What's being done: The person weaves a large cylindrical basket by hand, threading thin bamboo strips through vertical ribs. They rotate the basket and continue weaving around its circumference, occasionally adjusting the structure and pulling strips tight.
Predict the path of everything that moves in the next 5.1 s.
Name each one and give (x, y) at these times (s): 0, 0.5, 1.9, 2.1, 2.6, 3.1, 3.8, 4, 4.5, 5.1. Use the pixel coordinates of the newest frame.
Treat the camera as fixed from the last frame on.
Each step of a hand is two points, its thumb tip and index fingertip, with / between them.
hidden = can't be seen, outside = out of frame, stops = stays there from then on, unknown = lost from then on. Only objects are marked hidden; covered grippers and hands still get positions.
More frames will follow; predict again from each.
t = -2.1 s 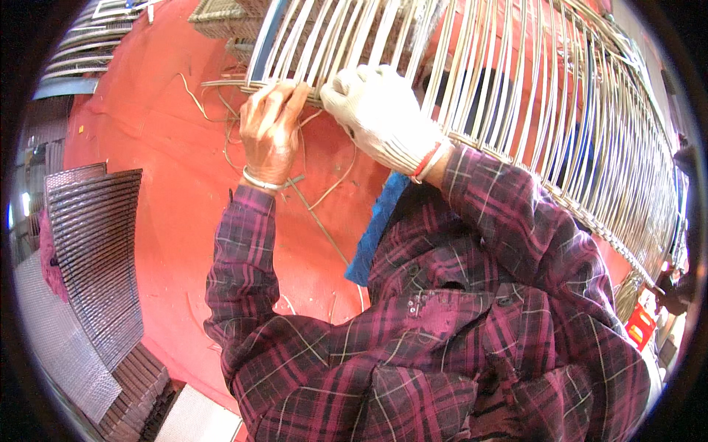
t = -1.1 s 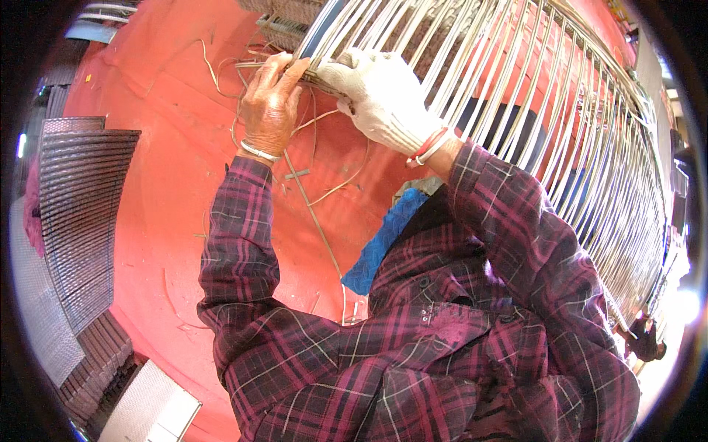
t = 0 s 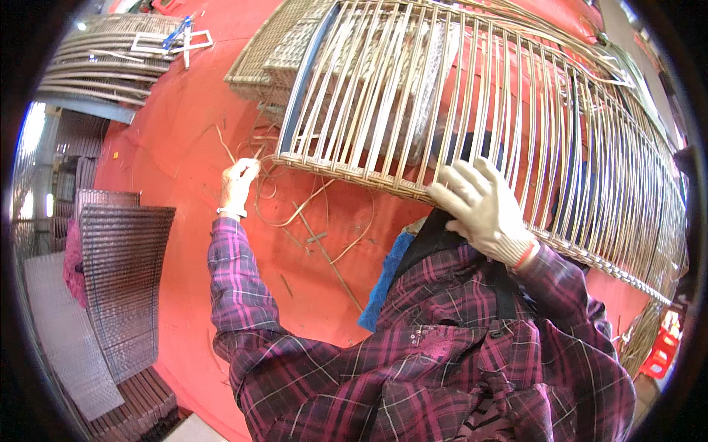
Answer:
large ribbed wicker basket frame: (518, 130) (501, 126) (533, 106) (548, 101) (553, 87) (553, 91) (563, 90) (495, 116) stops
pair of long thin weaving strips: hidden hidden hidden hidden hidden (519, 340) (531, 332) (571, 305) (539, 311) (346, 234)
left hand: (255, 164)/(256, 164) (251, 163)/(259, 163) (302, 183)/(297, 171) (357, 182)/(351, 169) (367, 177)/(357, 165) (365, 166)/(354, 155) (379, 115)/(363, 101) (561, 187)/(557, 168) (526, 336)/(541, 315) (209, 193)/(212, 180)
right hand: (452, 225)/(436, 185) (551, 248)/(578, 209) (533, 332)/(543, 329) (512, 351)/(518, 351) (528, 350)/(539, 356) (513, 334)/(505, 332) (526, 327)/(522, 326) (558, 307)/(559, 299) (459, 306)/(459, 292) (461, 284)/(462, 276)

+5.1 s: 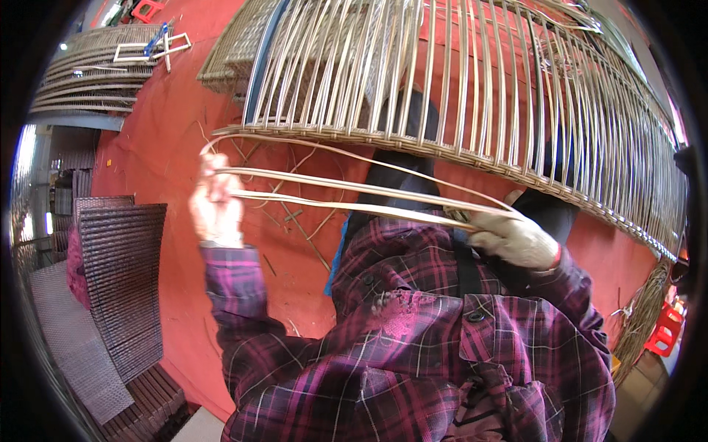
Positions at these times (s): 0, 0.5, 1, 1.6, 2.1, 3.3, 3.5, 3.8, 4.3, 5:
large ribbed wicker basket frame: (487, 83) (487, 83) (479, 89) (501, 98) stops
pair of long thin weaving strips: (348, 197) (353, 262) (381, 237) (401, 216) (461, 239) (458, 200) (366, 209) (352, 198) (374, 183) (378, 143)
left hand: (201, 169)/(204, 155) (134, 310)/(137, 316) (335, 149)/(339, 125) (392, 185)/(393, 150) (433, 250)/(444, 224) (303, 217)/(305, 182) (357, 213)/(368, 203) (311, 212)/(319, 214) (296, 201)/(299, 170) (365, 166)/(368, 174)
right hand: (474, 245)/(473, 237) (585, 203)/(583, 210) (427, 249)/(431, 236) (424, 221)/(429, 213) (514, 175)/(517, 170) (394, 220)/(394, 213) (393, 209)/(400, 205) (407, 203)/(415, 198) (416, 176)/(424, 173) (480, 111)/(489, 66)

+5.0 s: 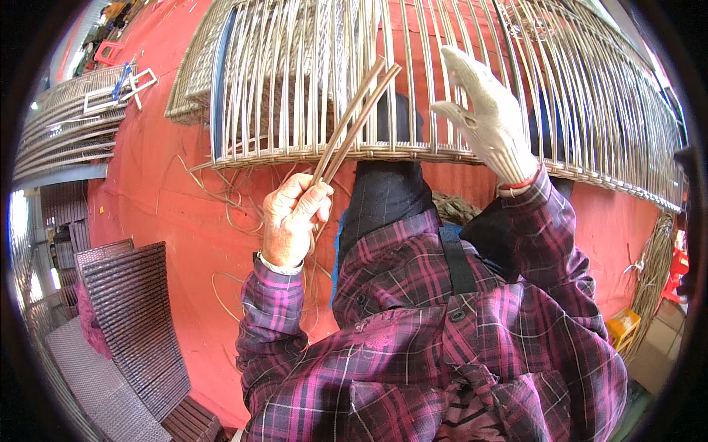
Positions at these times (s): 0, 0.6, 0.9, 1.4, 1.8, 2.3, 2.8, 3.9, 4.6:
large ribbed wicker basket frame: (454, 77) (454, 77) (454, 77) (454, 77) (454, 77) (381, 47) (352, 44) (346, 52) (417, 49)
pair of long thin weaving strips: (332, 160) (374, 154) (379, 158) (379, 170) (356, 180) (197, 169) (229, 145) (228, 132) (214, 127)
left hand: (323, 186)/(329, 192) (365, 170)/(376, 160) (369, 175)/(379, 161) (377, 177)/(388, 164) (357, 187)/(362, 170) (197, 179)/(197, 172) (223, 152)/(227, 144) (229, 146)/(231, 130) (213, 133)/(216, 123)
right hand: (431, 103)/(430, 55) (379, 136)/(352, 129) (388, 138)/(354, 125) (388, 155)/(360, 143) (357, 163)/(343, 153) (293, 157)/(271, 141) (274, 157)/(243, 134) (219, 115)/(214, 120) (201, 109)/(205, 107)

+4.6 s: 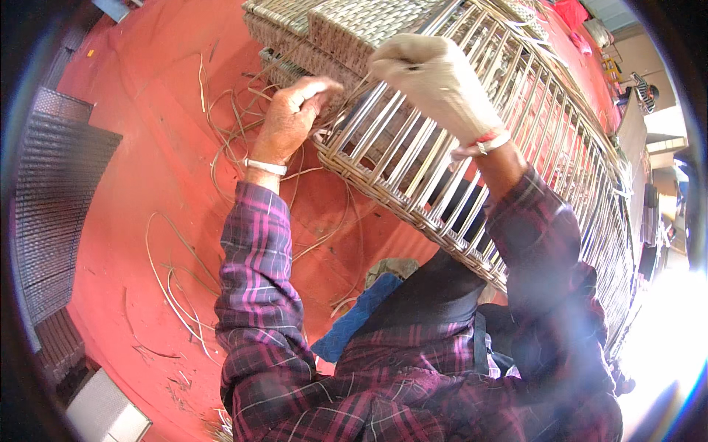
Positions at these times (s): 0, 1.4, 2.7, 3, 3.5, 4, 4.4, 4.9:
pair of long thin weaving strips: (352, 94) (439, 140) (444, 155) (512, 206) (462, 174) (512, 211) (495, 195) (517, 226)
left hand: (335, 94)/(343, 85) (428, 137)/(436, 130) (434, 146)/(433, 142) (501, 197)/(502, 189) (456, 172)/(454, 168) (497, 208)/(501, 205) (489, 191)/(486, 186) (515, 226)/(516, 227)
right hand: (376, 67)/(375, 66) (464, 145)/(446, 148) (454, 175)/(447, 184) (521, 214)/(509, 221) (466, 191)/(456, 193) (526, 226)/(513, 222) (495, 214)/(484, 211) (535, 229)/(525, 218)

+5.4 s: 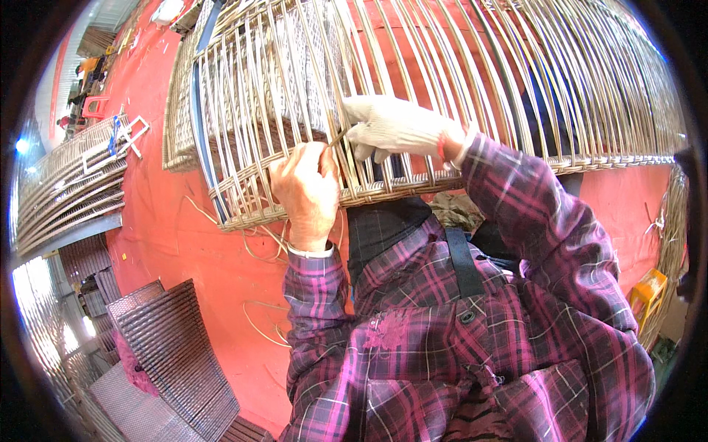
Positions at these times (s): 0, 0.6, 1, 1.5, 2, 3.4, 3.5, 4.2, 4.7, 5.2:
pair of long thin weaving strips: (334, 141) (424, 118) (367, 119) (437, 107) (423, 121) (475, 99) (522, 96) (470, 106) (515, 91) (503, 99)
left hand: (325, 151)/(326, 150) (406, 124)/(407, 112) (357, 126)/(355, 126) (418, 111)/(423, 97) (413, 125)/(408, 124) (466, 103)/(463, 96) (506, 103)/(509, 94) (468, 105)/(462, 108) (506, 94)/(510, 85) (497, 97)/(489, 92)
right hand: (352, 134)/(349, 129) (440, 113)/(434, 122) (377, 123)/(380, 125) (476, 102)/(476, 115) (432, 102)/(433, 104) (508, 102)/(506, 109) (556, 99)/(548, 104) (480, 109)/(471, 94) (550, 89)/(547, 94) (507, 99)/(504, 84)

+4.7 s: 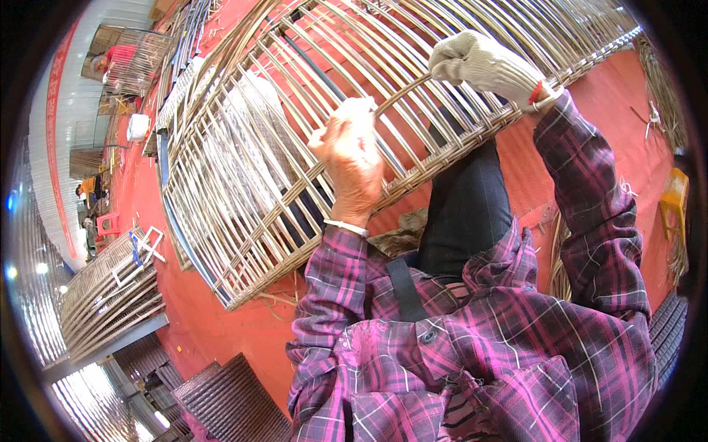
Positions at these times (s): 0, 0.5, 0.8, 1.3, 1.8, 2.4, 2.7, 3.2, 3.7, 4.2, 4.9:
large ribbed wicker basket frame: (337, 94) (337, 94) (337, 94) (337, 94) (337, 94) (332, 99) (324, 110) (344, 96) stops
pair of long thin weaving strips: (387, 104) (392, 112) (403, 98) (412, 84) (446, 74) (380, 107) (365, 111) (403, 99) (395, 102) (415, 102) (441, 98)
left hand: (375, 115)/(375, 103) (382, 116)/(374, 116) (396, 94)/(390, 87) (406, 89)/(404, 90) (427, 72)/(429, 64) (371, 115)/(368, 117) (361, 123)/(360, 132) (388, 102)/(383, 98) (386, 109)/(386, 108) (408, 102)/(403, 109) (422, 91)/(423, 80)
right hand: (424, 74)/(426, 80) (396, 110)/(392, 95) (429, 87)/(423, 92) (432, 87)/(424, 64) (486, 53)/(485, 56) (403, 112)/(392, 77) (392, 105)/(387, 60) (432, 91)/(434, 94) (424, 107)/(421, 91) (423, 107)/(421, 107) (480, 89)/(471, 89)

